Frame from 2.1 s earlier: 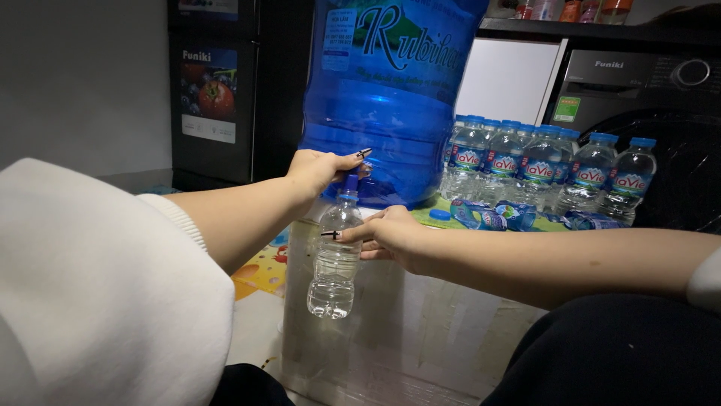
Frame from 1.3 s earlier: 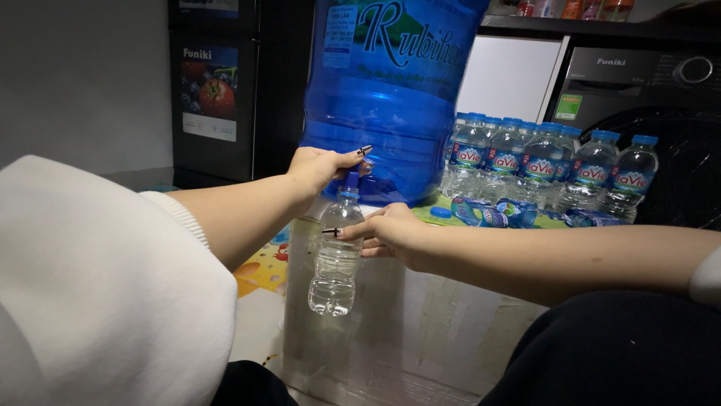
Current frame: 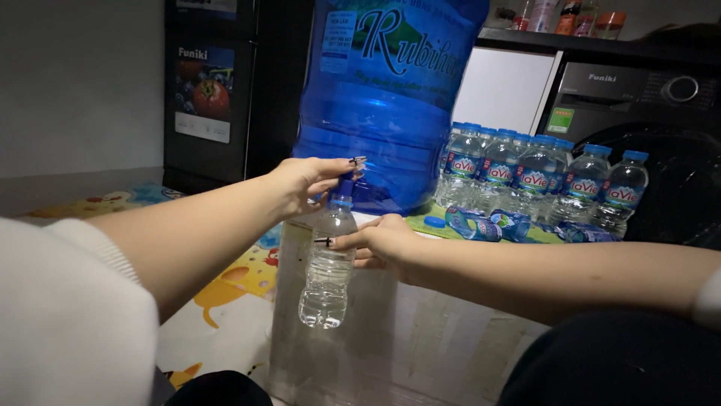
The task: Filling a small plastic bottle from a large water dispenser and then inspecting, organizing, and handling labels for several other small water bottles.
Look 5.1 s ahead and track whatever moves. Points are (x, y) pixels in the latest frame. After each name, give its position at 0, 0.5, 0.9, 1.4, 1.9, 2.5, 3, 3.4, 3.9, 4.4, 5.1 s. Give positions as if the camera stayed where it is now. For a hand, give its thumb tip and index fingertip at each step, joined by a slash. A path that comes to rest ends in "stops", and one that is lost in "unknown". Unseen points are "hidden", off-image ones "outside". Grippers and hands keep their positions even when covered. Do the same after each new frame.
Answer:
small clear plastic bottle: (329, 266) (343, 276) (394, 251) (406, 247) (399, 245) (389, 241) (368, 234) (367, 236) (364, 246) (385, 224) (477, 184)
blue bottle cap: (435, 222) (435, 222) (428, 209) (420, 193) (412, 179) (403, 170) (396, 163) (392, 165) (389, 166) (414, 152) (501, 110)
blue LaVie bottle label: (472, 224) (472, 224) hidden hidden hidden hidden hidden hidden hidden hidden (434, 226)
left hand: (356, 167)/(332, 167) (326, 137)/(333, 159) (383, 142)/(393, 142) (396, 213)/(403, 208) (415, 177)/(415, 169) (429, 181)/(409, 174) (415, 162)/(421, 159) (413, 166)/(414, 165) (387, 156)/(419, 158) (425, 145)/(415, 152) (403, 220)/(438, 204)
right hand: (328, 248)/(344, 241) (348, 268)/(362, 253) (406, 241)/(429, 222) (415, 240)/(428, 225) (413, 238)/(429, 222) (404, 233)/(422, 220) (400, 219)/(408, 209) (398, 222)/(408, 210) (409, 218)/(399, 213) (413, 202)/(419, 192) (500, 151)/(511, 149)

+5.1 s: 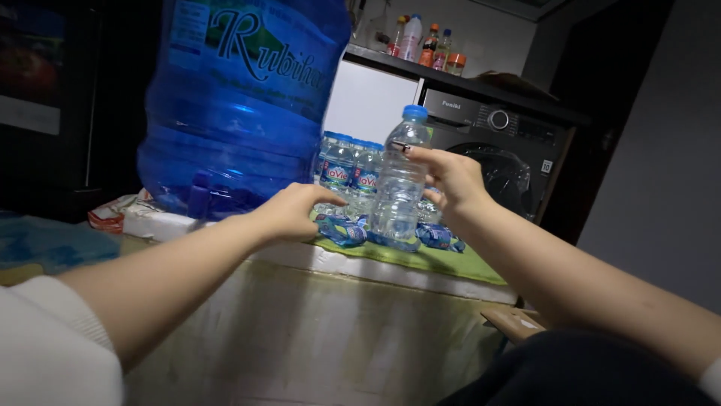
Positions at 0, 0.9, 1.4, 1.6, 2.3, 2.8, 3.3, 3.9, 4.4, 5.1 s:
small clear plastic bottle: (400, 183) (329, 191) (310, 186) stops
blue bottle cap: (415, 113) (349, 132) (335, 129) stops
blue LaVie bottle label: (341, 229) (273, 225) (272, 200) (282, 196) (288, 207) (292, 209) (290, 200) (298, 186) (347, 193) (343, 189)
left hand: (308, 223)/(345, 206) (247, 193)/(269, 196) (247, 186)/(259, 168) (253, 183)/(262, 163) (229, 138)/(277, 165) (282, 189)/(273, 191) (278, 171)/(262, 183) (269, 159)/(274, 171) (198, 151)/(215, 155) (301, 222)/(303, 197)
right hand: (407, 155)/(414, 154) (336, 169)/(356, 168) (319, 155)/(320, 148) (302, 194)/(303, 183) (311, 183)/(301, 181) (310, 183)/(299, 192) (308, 176)/(299, 183) (318, 156)/(300, 151) (342, 137)/(339, 139) (389, 148)/(391, 159)

